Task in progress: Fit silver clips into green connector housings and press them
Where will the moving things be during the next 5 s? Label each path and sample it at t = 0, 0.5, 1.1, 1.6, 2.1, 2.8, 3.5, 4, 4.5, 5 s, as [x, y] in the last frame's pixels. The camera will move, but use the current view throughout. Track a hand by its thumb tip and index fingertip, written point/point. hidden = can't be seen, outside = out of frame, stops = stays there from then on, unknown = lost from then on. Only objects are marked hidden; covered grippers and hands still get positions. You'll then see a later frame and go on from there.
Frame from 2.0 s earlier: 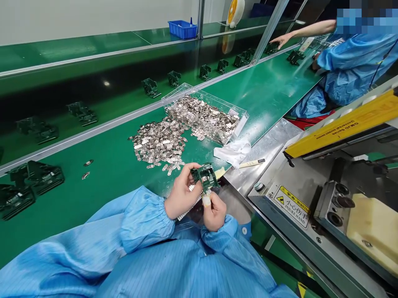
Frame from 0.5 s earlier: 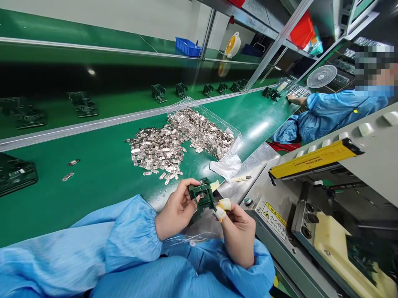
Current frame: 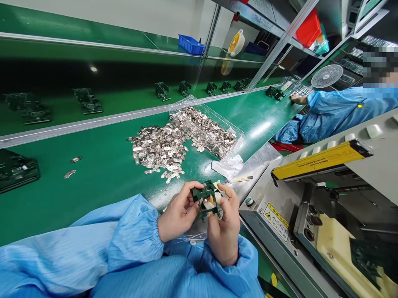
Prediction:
green connector housing: [207, 199] [209, 202] [208, 208] [228, 221] outside [354, 255] hidden hidden hidden hidden
green connector housing: [369, 260] [369, 260] [369, 260] [369, 260] [387, 267] [241, 232] [247, 194] [146, 88] [153, 90] [153, 90]
left hand: [202, 201]/[203, 189] [201, 205]/[205, 191] [209, 216]/[210, 200] [240, 232]/[241, 215] outside [247, 248]/[252, 222] [241, 209]/[253, 186] [155, 94]/[139, 84] [126, 95]/[122, 91] [142, 189]/[131, 166]
right hand: [215, 209]/[209, 201] [212, 205]/[208, 201] [213, 211]/[216, 205] [247, 252]/[265, 214] outside outside unknown

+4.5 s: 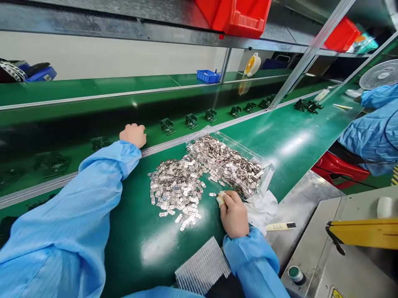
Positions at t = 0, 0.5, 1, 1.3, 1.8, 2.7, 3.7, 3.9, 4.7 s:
green connector housing: hidden [135, 242] [142, 240] [187, 261] [197, 275] [203, 296] outside [198, 253] [219, 247]
small silver clip: hidden [224, 203] [199, 279] hidden hidden hidden hidden hidden hidden
left hand: [148, 134]/[146, 130] [151, 244]/[143, 213] [148, 255]/[146, 223] [197, 290]/[189, 241] [191, 282]/[195, 259] [199, 297]/[201, 270] outside/[204, 279] [205, 267]/[196, 241] [217, 255]/[216, 233]
right hand: [224, 201]/[217, 199] [228, 211]/[227, 204] [208, 278]/[213, 262] [203, 279]/[217, 261] [198, 280]/[211, 269] outside/[216, 280] outside/[229, 296] outside/[225, 287] [216, 288]/[215, 286]

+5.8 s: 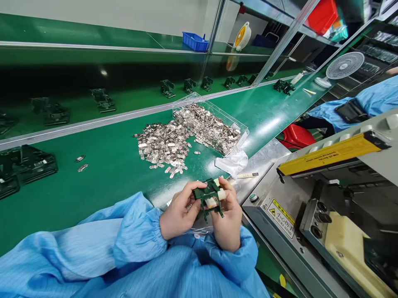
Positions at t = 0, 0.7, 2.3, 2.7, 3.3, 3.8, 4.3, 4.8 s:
green connector housing: hidden outside [250, 204] [152, 82] [159, 90] stops
green connector housing: hidden hidden hidden hidden [117, 83] [129, 192] [153, 192] [177, 198]
small silver clip: hidden hidden hidden hidden hidden [211, 166] [180, 203] hidden
left hand: [201, 200]/[206, 188] outside [237, 212]/[259, 192] [163, 90]/[147, 81] [135, 91]/[121, 84] [142, 201]/[125, 170] [157, 203]/[153, 180] [179, 210]/[177, 188]
right hand: [204, 198]/[208, 194] outside unknown

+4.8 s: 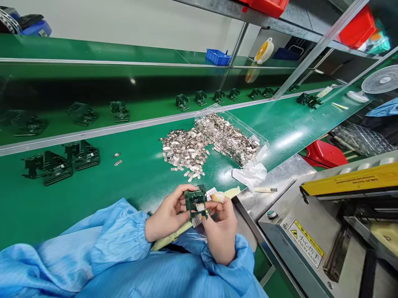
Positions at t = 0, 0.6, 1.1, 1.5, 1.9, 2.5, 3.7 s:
green connector housing: [196, 202] [195, 208] [195, 215] [204, 189] [217, 190] [214, 188] [223, 210]
left hand: [198, 214]/[197, 192] [195, 210]/[197, 197] [197, 220]/[201, 207] [218, 200]/[210, 186] [223, 198]/[221, 184] [224, 196]/[217, 182] [219, 211]/[225, 200]
right hand: [202, 210]/[210, 202] [200, 210]/[207, 203] [199, 216]/[210, 212] [226, 219]/[222, 219] [221, 209]/[216, 217] [218, 224]/[219, 225] [222, 210]/[226, 209]

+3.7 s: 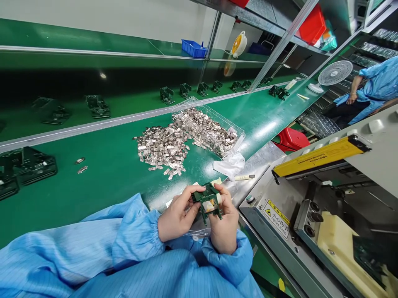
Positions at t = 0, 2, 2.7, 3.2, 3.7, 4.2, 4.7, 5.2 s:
green connector housing: [372, 258] outside [188, 101] [164, 96] stops
green connector housing: [208, 201] [360, 259] stops
green connector housing: hidden hidden hidden hidden hidden [135, 189] [133, 191] [202, 192]
small silver clip: hidden hidden hidden hidden hidden [206, 165] [184, 225] [222, 212]
left hand: [199, 203]/[205, 192] [243, 243]/[257, 223] [189, 106]/[184, 90] [153, 98]/[140, 85] [136, 98]/[131, 91] [148, 199]/[138, 167] [135, 200]/[131, 176] [205, 210]/[198, 184]
right hand: [202, 202]/[206, 201] outside unknown

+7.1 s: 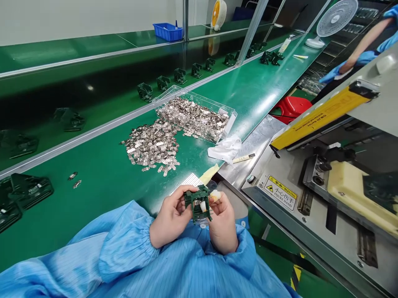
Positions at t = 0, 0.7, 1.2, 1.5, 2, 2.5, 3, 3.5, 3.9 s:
green connector housing: [198, 203] [198, 176] [202, 175] [209, 180] [208, 177] [202, 162] [202, 169] [197, 165] [184, 174]
left hand: [199, 207]/[199, 193] [198, 178]/[195, 167] [197, 179]/[197, 168] [200, 184]/[204, 172] [200, 182]/[203, 170] [203, 168]/[198, 157] [204, 174]/[196, 164] [204, 170]/[194, 163] [190, 177]/[181, 169]
right hand: [197, 204]/[209, 202] [205, 188]/[202, 196] [206, 191]/[204, 198] [208, 187]/[208, 197] [215, 189]/[214, 199] [192, 199]/[196, 202] [201, 196]/[201, 208] [204, 207]/[201, 207] [210, 207]/[205, 209]

